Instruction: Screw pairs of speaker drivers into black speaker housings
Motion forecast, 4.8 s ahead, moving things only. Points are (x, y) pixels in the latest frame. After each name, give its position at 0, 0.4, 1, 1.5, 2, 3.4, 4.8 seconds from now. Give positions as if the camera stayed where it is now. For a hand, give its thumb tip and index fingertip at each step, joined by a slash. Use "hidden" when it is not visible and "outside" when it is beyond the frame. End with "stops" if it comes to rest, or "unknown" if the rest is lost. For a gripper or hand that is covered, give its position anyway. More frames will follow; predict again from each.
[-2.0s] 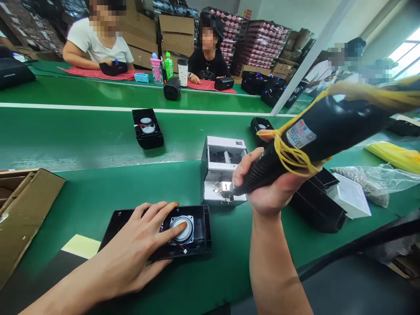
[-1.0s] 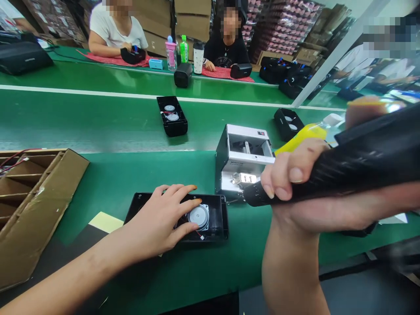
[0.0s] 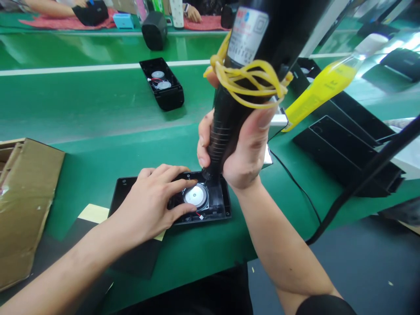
black electric screwdriver with yellow bands: (248, 74) (250, 71) (259, 68) hidden hidden (234, 81) hidden
left hand: (195, 204)/(197, 184) (196, 205)/(197, 185) (196, 205)/(197, 183) (207, 186)/(210, 185) (205, 196)/(206, 180) (198, 203)/(198, 185) (171, 224)/(187, 194)

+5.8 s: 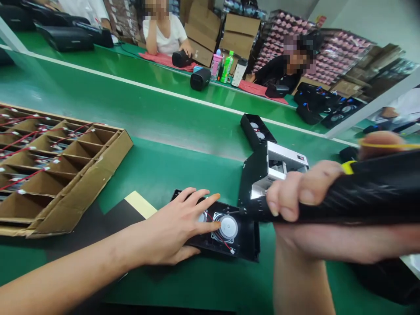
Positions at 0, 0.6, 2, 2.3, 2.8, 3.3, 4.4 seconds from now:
black electric screwdriver with yellow bands: (374, 188) (284, 168) (266, 165) outside outside outside (384, 174)
left hand: (198, 249)/(222, 227) (199, 248)/(222, 225) (200, 243)/(222, 227) (203, 240)/(226, 229) (207, 218)/(211, 219) (203, 236)/(216, 217) (193, 238)/(213, 219)

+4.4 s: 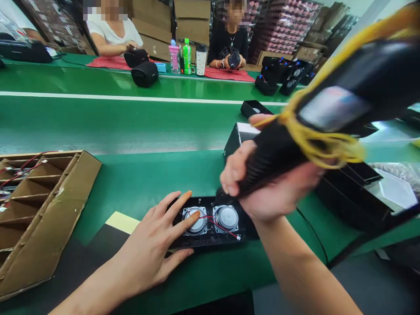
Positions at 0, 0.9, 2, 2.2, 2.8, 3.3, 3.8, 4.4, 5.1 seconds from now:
black electric screwdriver with yellow bands: (312, 127) (240, 146) (219, 164) (266, 153) (405, 118) (407, 123) hidden (194, 143) (195, 142)
black speaker housing with two drivers: (209, 221) (205, 224) (216, 225) (218, 223) (222, 220) (217, 223) (204, 227) (194, 227) (192, 226)
left hand: (186, 240)/(201, 215) (190, 242)/(202, 215) (186, 237)/(204, 214) (182, 236)/(203, 215) (186, 233)/(208, 219) (181, 237)/(203, 219) (176, 242)/(199, 221) (183, 246)/(200, 219) (180, 244)/(200, 218)
right hand: (353, 145)/(262, 132) (250, 161)/(217, 163) (226, 181)/(203, 189) (284, 176)/(235, 162) outside/(331, 122) outside/(332, 116) unknown

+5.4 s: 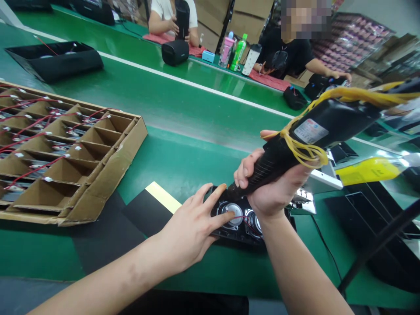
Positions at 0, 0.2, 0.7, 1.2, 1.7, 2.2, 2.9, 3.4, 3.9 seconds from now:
black electric screwdriver with yellow bands: (302, 140) (307, 141) (308, 141) (300, 144) (346, 167) (315, 170) (328, 184) outside outside
black speaker housing with two drivers: (243, 220) (243, 220) (243, 219) (243, 220) (250, 218) (258, 225) (268, 232) (283, 215) (267, 212)
left hand: (210, 231)/(237, 212) (210, 230)/(237, 213) (211, 232)/(236, 213) (210, 231)/(236, 213) (213, 206)/(221, 200) (217, 203)/(214, 204) (215, 207)/(214, 201) (204, 209)/(208, 193) (218, 204)/(225, 208)
right hand: (324, 155)/(264, 137) (331, 153)/(266, 135) (339, 153)/(267, 134) (327, 157)/(262, 140) (376, 179)/(296, 147) (330, 182)/(275, 155) (350, 207)/(295, 170) outside/(377, 183) outside

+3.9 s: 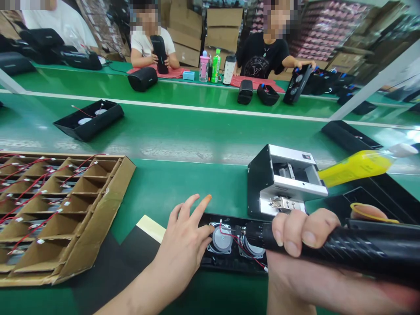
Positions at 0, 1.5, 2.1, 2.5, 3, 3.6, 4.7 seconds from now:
black electric screwdriver with yellow bands: (367, 252) (299, 232) (258, 204) (241, 192) (235, 195) (234, 193) (252, 194)
black speaker housing with two drivers: (238, 244) (213, 252) (215, 248) (221, 245) (220, 245) (221, 245) (231, 251)
left hand: (205, 231)/(213, 234) (199, 250)/(203, 254) (214, 245)/(204, 202) (220, 243)/(206, 216) (220, 242)/(204, 220) (220, 242)/(205, 220) (216, 238)/(204, 220)

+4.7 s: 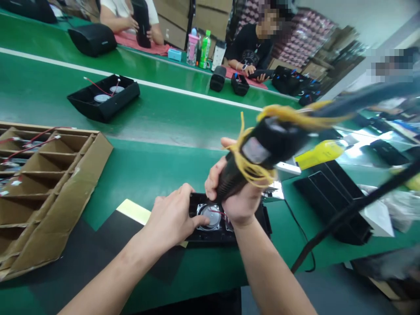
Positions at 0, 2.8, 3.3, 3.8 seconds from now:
black electric screwdriver with yellow bands: (255, 156) hidden hidden (390, 185)
black speaker housing with two drivers: (224, 220) (212, 227) stops
left hand: (206, 216)/(194, 201) (216, 250)/(226, 223) (217, 251)/(226, 225) (216, 249)/(229, 226)

